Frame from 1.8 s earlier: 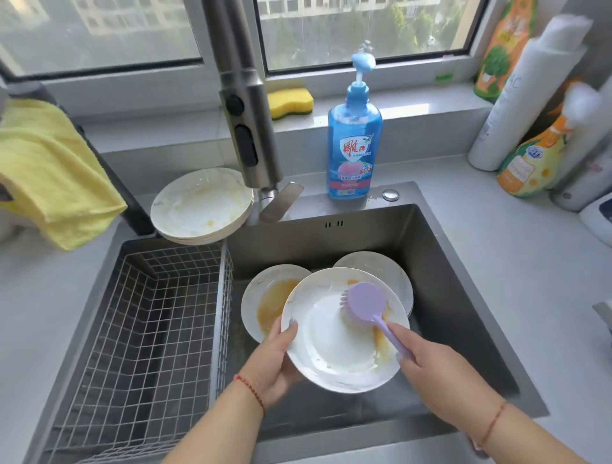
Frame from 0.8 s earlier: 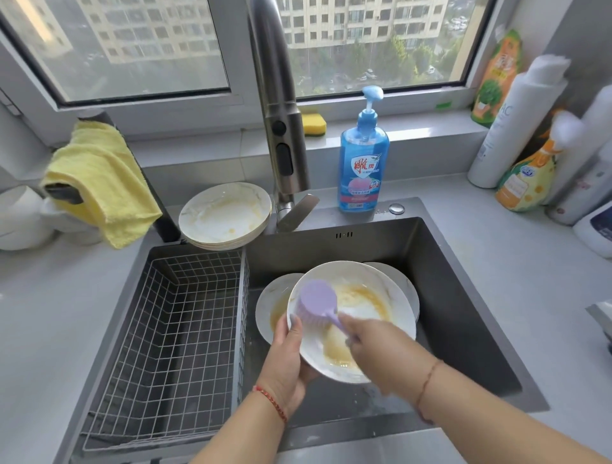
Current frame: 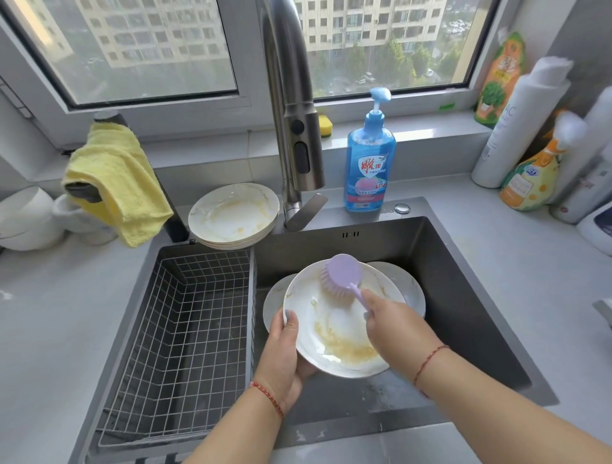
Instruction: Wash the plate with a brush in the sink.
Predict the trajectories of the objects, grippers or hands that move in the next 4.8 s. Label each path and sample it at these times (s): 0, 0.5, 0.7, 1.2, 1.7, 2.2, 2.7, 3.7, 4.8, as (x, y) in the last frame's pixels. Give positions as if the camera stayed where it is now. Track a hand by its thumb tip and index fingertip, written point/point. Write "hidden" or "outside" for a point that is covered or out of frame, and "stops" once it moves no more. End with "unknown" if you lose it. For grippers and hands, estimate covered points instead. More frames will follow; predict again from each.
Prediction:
purple dish brush: (355, 290) (350, 295) (355, 295) (338, 297) (328, 328) (346, 352) (379, 313) (326, 288) (394, 306)
white plate with small sauce stain: (344, 319) (345, 329) (345, 330) (347, 321) (338, 317) (325, 306) (321, 303) (346, 310) (330, 311)
left hand: (295, 308)/(305, 300) (292, 311)/(307, 305) (297, 311)/(311, 309) (290, 302)/(309, 300) (284, 296)/(300, 295) (272, 290)/(280, 282) (268, 287)/(278, 275) (286, 287)/(306, 278) (269, 295)/(297, 294)
right hand: (370, 308)/(352, 275) (368, 313)/(347, 280) (371, 314)/(355, 278) (356, 317)/(336, 277) (349, 345)/(316, 316) (368, 366)/(331, 342) (405, 325)/(371, 299) (347, 304)/(321, 272) (383, 306)/(384, 322)

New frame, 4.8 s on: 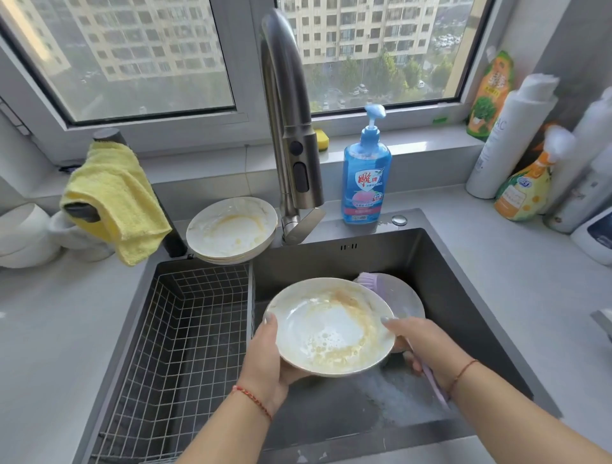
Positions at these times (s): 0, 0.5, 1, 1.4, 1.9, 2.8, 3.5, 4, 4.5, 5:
purple dish brush: (394, 320) (399, 336) (389, 314) (329, 324) (318, 327) (388, 298) (360, 263) (309, 316) (319, 292) (378, 315)
white plate with small sauce stain: (330, 326) (344, 339) (328, 324) (319, 332) (317, 331) (324, 314) (328, 331) (302, 320) (302, 316) (316, 298)
left hand: (269, 311)/(296, 309) (358, 384)/(336, 348) (325, 348)/(308, 332) (323, 336)/(306, 314) (322, 332)/(309, 315) (318, 327)/(290, 294) (329, 338)/(309, 321) (306, 323)/(291, 294) (304, 324)/(292, 303) (320, 311)/(291, 290)
right hand: (383, 321)/(385, 337) (384, 348)/(378, 345) (399, 315)/(383, 327) (355, 347)/(326, 327) (343, 349)/(322, 317) (361, 308)/(370, 312) (362, 309)/(362, 265) (339, 345)/(307, 317) (351, 317)/(318, 289) (359, 304)/(356, 323)

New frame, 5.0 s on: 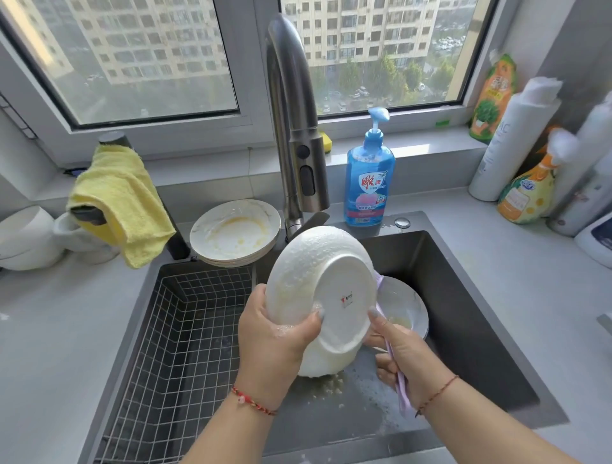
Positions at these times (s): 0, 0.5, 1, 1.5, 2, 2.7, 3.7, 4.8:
purple dish brush: (383, 319) (387, 274) (392, 263) (323, 295) (360, 278) (317, 312) (365, 325) (363, 316)
white plate with small sauce stain: (321, 301) (335, 330) (319, 322) (302, 318) (298, 317) (306, 325) (240, 262) (233, 227)
left hand: (326, 314)/(297, 293) (328, 328)/(297, 302) (322, 335)/(295, 314) (308, 329)/(283, 307) (301, 337)/(279, 307) (304, 337)/(289, 309) (239, 301)/(207, 296) (231, 263)/(234, 253)
right hand: (365, 307)/(360, 326) (365, 316)/(383, 291) (396, 286)/(390, 272) (348, 327)/(324, 299) (383, 299)/(355, 276) (341, 344)/(307, 299) (389, 339)/(362, 323) (388, 335)/(362, 314)

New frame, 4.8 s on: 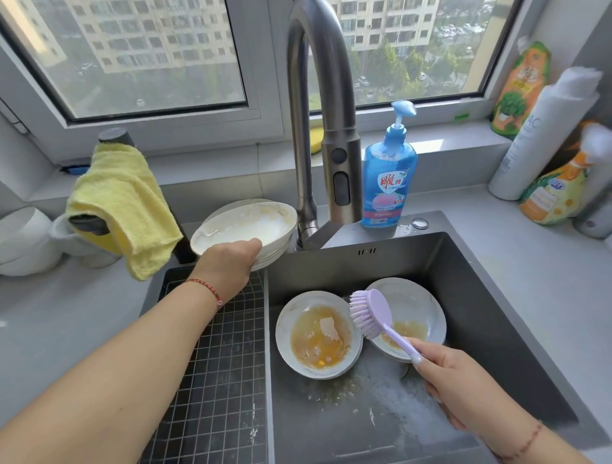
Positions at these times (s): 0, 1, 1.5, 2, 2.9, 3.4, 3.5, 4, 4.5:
purple dish brush: (391, 332) (395, 337) (402, 342) (415, 341) (433, 351) (431, 342) (427, 341) (402, 337) (373, 331)
white plate with pool of orange sauce: (318, 333) (318, 333) (318, 333) (318, 333) (320, 327) (326, 336) (330, 341) (361, 341) (382, 348)
left hand: (243, 269)/(246, 260) (245, 266)/(254, 266) (267, 260)/(267, 245) (315, 369)/(309, 367) (313, 365)/(306, 355) (320, 363)/(309, 349) (324, 361)/(314, 347) (344, 384)/(346, 355) (327, 351)/(348, 341)
right hand: (418, 353)/(390, 330) (421, 358)/(393, 335) (428, 361)/(398, 340) (440, 361)/(414, 340) (458, 370)/(431, 350) (455, 360)/(428, 341) (454, 361)/(425, 341) (425, 347)/(395, 337) (396, 347)/(374, 321)

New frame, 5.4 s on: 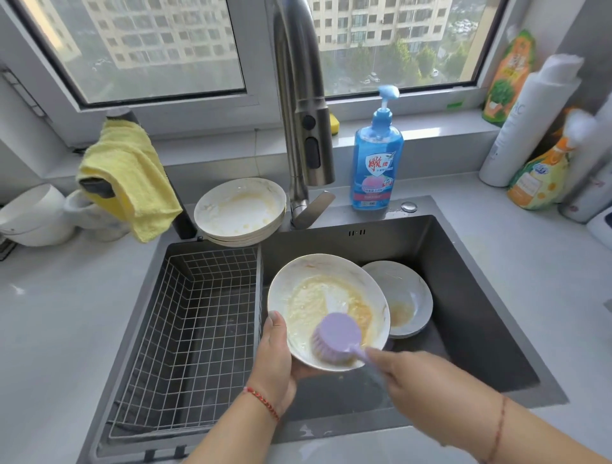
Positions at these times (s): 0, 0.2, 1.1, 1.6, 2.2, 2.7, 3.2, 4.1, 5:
purple dish brush: (360, 353) (317, 321) (361, 294) (364, 335) (337, 286) (394, 308) (401, 321) (373, 281) (340, 275)
white plate with pool of orange sauce: (328, 312) (338, 320) (316, 306) (315, 295) (346, 309) (324, 305) (339, 316) (306, 310) (301, 313)
left hand: (274, 308)/(299, 303) (276, 311)/(310, 310) (265, 302)/(292, 295) (264, 293)/(282, 285) (285, 295)/(319, 298) (269, 291)/(297, 294) (357, 372)/(338, 340) (314, 313)/(295, 301) (308, 321)/(292, 302)
right hand: (381, 386)/(366, 391) (333, 335)/(307, 308) (379, 306)/(364, 279) (384, 345)/(350, 329) (355, 300)/(329, 275) (377, 314)/(385, 326) (383, 326)/(379, 323) (387, 292)/(370, 270) (355, 293)/(325, 275)

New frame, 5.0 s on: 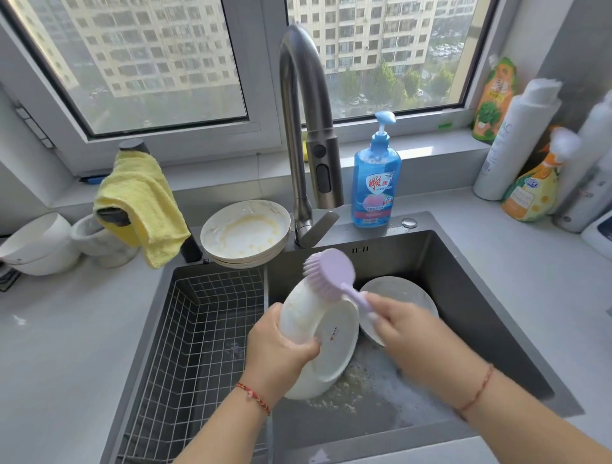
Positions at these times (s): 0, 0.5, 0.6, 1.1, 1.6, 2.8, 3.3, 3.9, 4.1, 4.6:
purple dish brush: (353, 294) (391, 313) (390, 313) (370, 266) (386, 290) (379, 303) (384, 310) (345, 268) (378, 286) (346, 289)
white plate with pool of orange sauce: (318, 333) (323, 302) (325, 302) (339, 344) (312, 321) (303, 317) (321, 302) (329, 338) (304, 322) (298, 315)
left hand: (321, 341)/(304, 322) (324, 313)/(293, 289) (327, 315)/(293, 283) (336, 341)/(309, 310) (315, 330)/(290, 313) (305, 328)/(282, 311) (326, 319)/(286, 284) (325, 349)/(308, 328) (306, 330)/(280, 316) (301, 320)/(279, 307)
right hand: (368, 311)/(339, 294) (368, 309)/(374, 326) (371, 306)/(365, 319) (364, 333)/(375, 293) (398, 301)/(382, 283) (396, 313)/(379, 313) (361, 309)/(355, 308) (354, 320)/(350, 272) (389, 302)/(374, 283) (363, 313)/(337, 292)

